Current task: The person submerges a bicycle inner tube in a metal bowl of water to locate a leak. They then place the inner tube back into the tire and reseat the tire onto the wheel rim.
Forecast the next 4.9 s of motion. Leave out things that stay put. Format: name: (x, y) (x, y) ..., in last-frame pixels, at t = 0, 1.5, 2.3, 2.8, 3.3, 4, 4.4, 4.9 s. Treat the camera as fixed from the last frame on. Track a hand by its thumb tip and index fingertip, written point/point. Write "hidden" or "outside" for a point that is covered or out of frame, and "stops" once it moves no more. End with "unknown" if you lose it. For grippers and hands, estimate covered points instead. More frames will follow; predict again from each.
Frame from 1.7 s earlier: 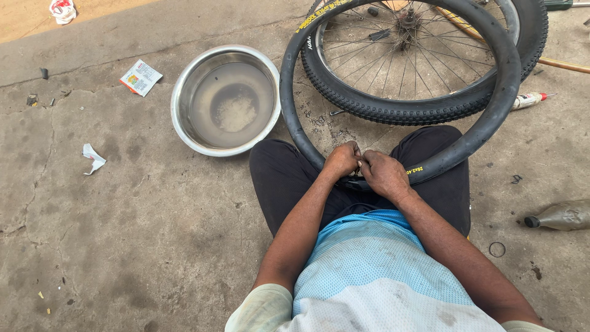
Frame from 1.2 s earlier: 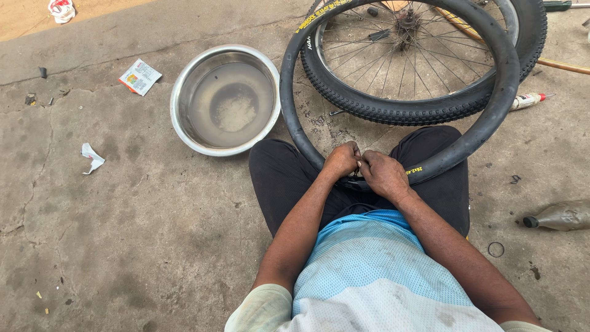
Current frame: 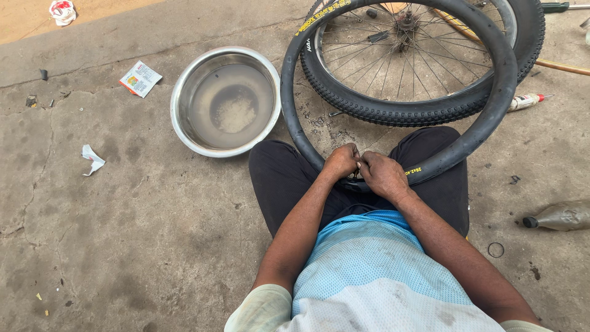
black bicycle inner tube: (415, 173) (415, 173) (415, 173) (414, 173) (416, 172) (408, 170) (437, 150) (444, 113)
left hand: (360, 165)/(356, 160) (358, 165)/(356, 159) (359, 166)/(356, 161) (359, 166)/(356, 162) (361, 160)/(357, 155) (307, 124)/(285, 118) (300, 113)/(283, 106) (308, 90)/(300, 98)
right hand: (359, 164)/(366, 169) (360, 165)/(364, 167) (360, 166)/(365, 168) (359, 166)/(364, 169) (512, 129)/(511, 134) (461, 173)/(466, 173) (507, 124)/(477, 123) (458, 93)/(477, 85)

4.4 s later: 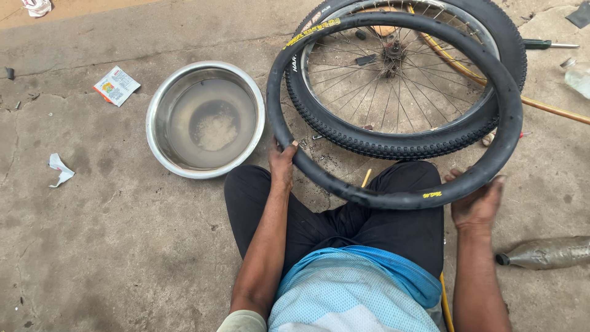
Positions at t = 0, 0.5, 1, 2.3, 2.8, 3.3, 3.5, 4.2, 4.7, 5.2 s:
black bicycle inner tube: (431, 196) (440, 158) (426, 149) (447, 184) (413, 182) (403, 188) (385, 203) (414, 198) (378, 140) (369, 136)
spoked bicycle wheel with knobby tire: (394, 53) (394, 53) (392, 53) (458, 108) (449, 100) (429, 82) (434, 79) (410, 80) (408, 78) (427, 91)
left hand: (296, 144)/(278, 133) (305, 119)/(296, 122) (320, 91)/(320, 95) (334, 146)/(325, 94) unknown
right hand: (501, 177)/(472, 171) (455, 140)/(474, 133) (418, 147)/(429, 132) outside/(588, 110) (545, 93)/(524, 111) unknown

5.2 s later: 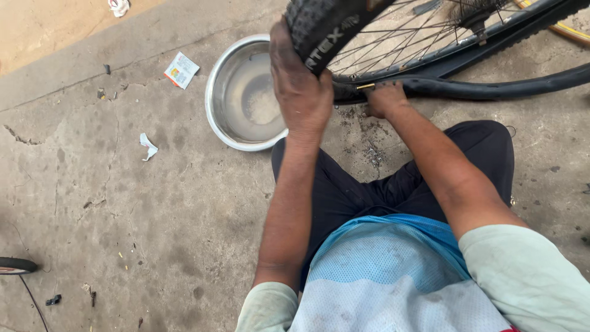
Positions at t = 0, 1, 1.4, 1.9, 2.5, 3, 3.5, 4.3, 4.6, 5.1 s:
black bicycle inner tube: (415, 88) (395, 117) (414, 120) (365, 107) (397, 109) (358, 88) (354, 84) (354, 95) (355, 96) (341, 90)
spoked bicycle wheel with knobby tire: (468, 13) outside outside (463, 2) outside (478, 5) (474, 21) (468, 26) (486, 24) (484, 27)
left hand: (317, 62)/(279, 28) outside (359, 35)/outside (322, 74)/(273, 61) (311, 69)/(267, 50) (307, 50)/(265, 21) (302, 57)/(258, 31) (296, 61)/(273, 56) (309, 77)/(281, 58) (305, 75)/(271, 40)
right hand: (365, 115)/(367, 92) (330, 124)/(330, 91) (347, 92)/(349, 64) (331, 78)/(335, 67) (319, 77)/(339, 69) (330, 68)/(345, 55) (332, 66)/(342, 54) (332, 70)/(340, 68) (344, 70)/(350, 64) (370, 109)/(351, 90)

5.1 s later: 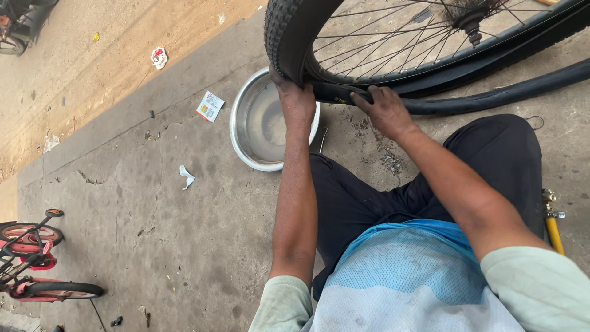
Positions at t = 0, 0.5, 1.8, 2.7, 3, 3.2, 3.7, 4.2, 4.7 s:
black bicycle inner tube: (343, 96) (338, 98) (391, 110) (336, 114) (337, 119) (341, 119) (341, 115) (333, 113) (302, 121)
spoked bicycle wheel with knobby tire: (466, 11) (466, 11) (455, 37) (382, 63) (369, 62) (366, 62) (368, 51) (377, 53) (410, 10)
left hand: (304, 87)/(267, 61) (307, 88)/(270, 62) (351, 75)/(310, 46) (296, 104)/(279, 94) (300, 111)/(278, 96) (302, 115)/(282, 100) (304, 113)/(282, 98) (309, 107)/(289, 90) (279, 102)/(233, 91)
right hand: (375, 110)/(353, 94) (356, 106)/(348, 92) (372, 63)/(386, 62) (335, 84)/(342, 80) (367, 128)/(353, 113) (382, 130)/(360, 116) (357, 125)/(355, 113) (332, 119)/(344, 102) (320, 113)/(319, 101)

